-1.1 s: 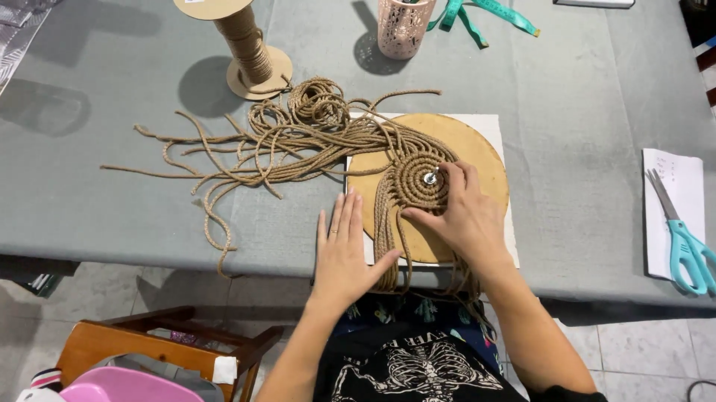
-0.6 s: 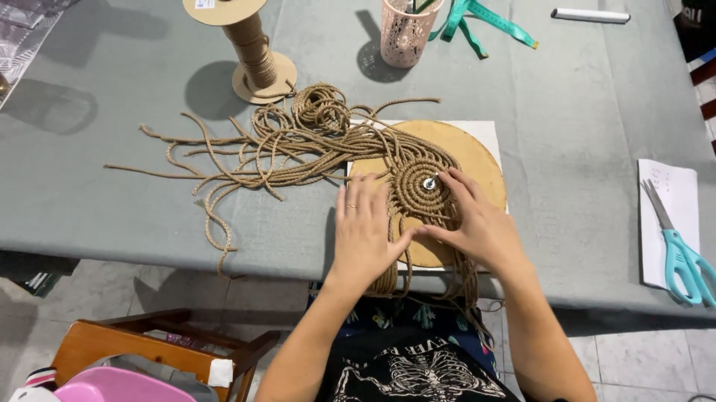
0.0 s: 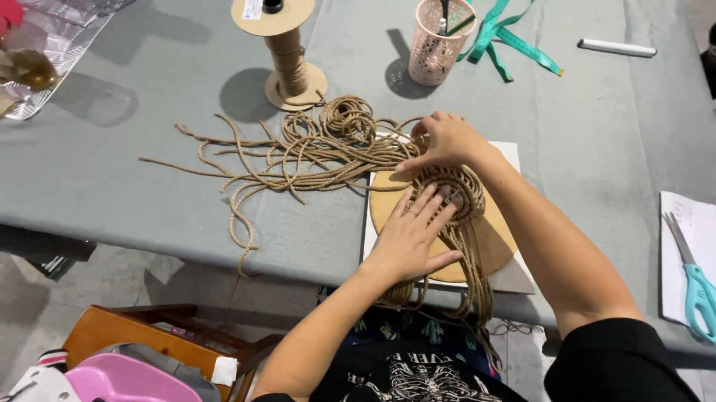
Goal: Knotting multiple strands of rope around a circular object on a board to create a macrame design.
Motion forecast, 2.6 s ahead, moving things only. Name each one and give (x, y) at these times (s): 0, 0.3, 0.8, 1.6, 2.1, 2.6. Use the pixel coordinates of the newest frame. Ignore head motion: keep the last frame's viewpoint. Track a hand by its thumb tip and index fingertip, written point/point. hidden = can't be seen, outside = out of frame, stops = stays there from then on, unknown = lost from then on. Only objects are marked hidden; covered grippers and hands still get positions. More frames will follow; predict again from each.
bundle of tan macrame rope strands: (330, 163) (328, 163) (387, 107) (540, 101) stops
left hand: (464, 256)/(457, 201) (463, 254)/(461, 203) (464, 254)/(461, 201) (444, 249)/(426, 188) (445, 221)/(438, 176) (395, 271)/(363, 250)
right hand: (398, 172)/(416, 137) (376, 164)/(390, 130) (423, 85)/(419, 48) (498, 171)/(481, 128) (438, 232)/(437, 170) (445, 224)/(439, 167)

